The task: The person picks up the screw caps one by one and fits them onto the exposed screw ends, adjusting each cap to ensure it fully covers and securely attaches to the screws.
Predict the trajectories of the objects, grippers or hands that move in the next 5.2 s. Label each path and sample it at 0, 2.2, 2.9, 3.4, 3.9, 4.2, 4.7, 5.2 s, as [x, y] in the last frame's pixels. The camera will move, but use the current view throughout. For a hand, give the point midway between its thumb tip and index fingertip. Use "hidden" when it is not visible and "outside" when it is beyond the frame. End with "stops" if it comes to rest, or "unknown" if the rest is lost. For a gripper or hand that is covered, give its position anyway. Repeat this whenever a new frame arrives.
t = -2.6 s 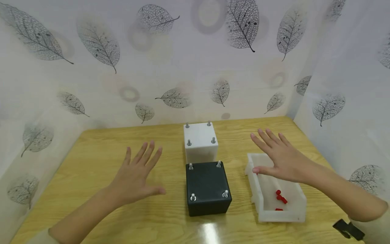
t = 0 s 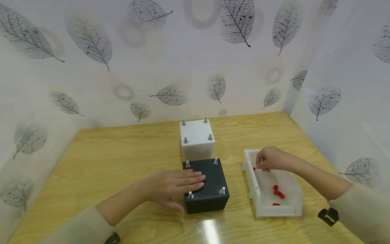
right hand: [258, 169] [251, 173] unknown

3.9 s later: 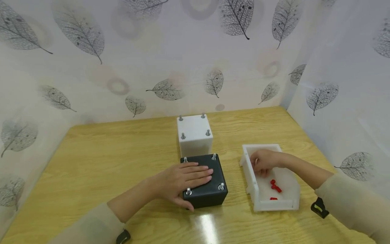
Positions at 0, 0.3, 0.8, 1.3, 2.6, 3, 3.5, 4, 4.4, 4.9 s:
small red screw cap: [257, 161] [256, 164] [255, 168] [254, 172] [250, 157] [240, 156] [229, 152] [218, 149] [205, 148] [192, 150]
right hand: [255, 171] [255, 171] [254, 171] [254, 171] [250, 157] [239, 155] [228, 152] [217, 149] [205, 147] [191, 149]

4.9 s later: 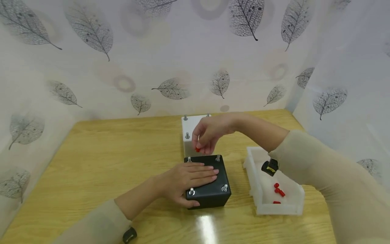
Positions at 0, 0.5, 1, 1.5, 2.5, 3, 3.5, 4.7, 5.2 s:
small red screw cap: [197, 150] [189, 155] stops
right hand: [197, 149] [188, 155] [186, 158] [187, 158] [188, 161] [193, 156] [204, 153] [236, 150] [250, 155]

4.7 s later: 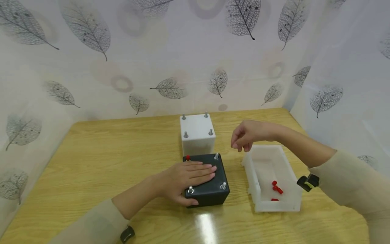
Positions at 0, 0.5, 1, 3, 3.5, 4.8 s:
right hand: [234, 148] [248, 153] [257, 159] [251, 167] [253, 170] [264, 170]

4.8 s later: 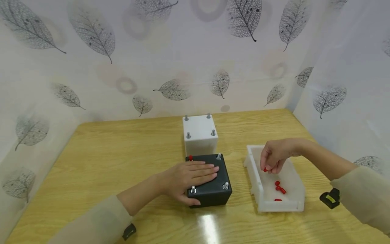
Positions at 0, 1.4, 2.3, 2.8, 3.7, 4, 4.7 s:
small red screw cap: [265, 170] [247, 171] [235, 170] [224, 182] [207, 181] [199, 183] [193, 185]
right hand: [266, 170] [249, 171] [236, 171] [225, 182] [208, 182] [201, 184] [193, 187]

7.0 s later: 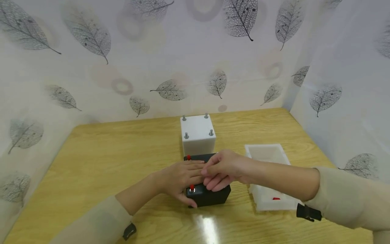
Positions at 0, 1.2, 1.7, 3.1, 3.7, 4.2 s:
right hand: [202, 176] [222, 156] [233, 150] [254, 148] [254, 160] [251, 165]

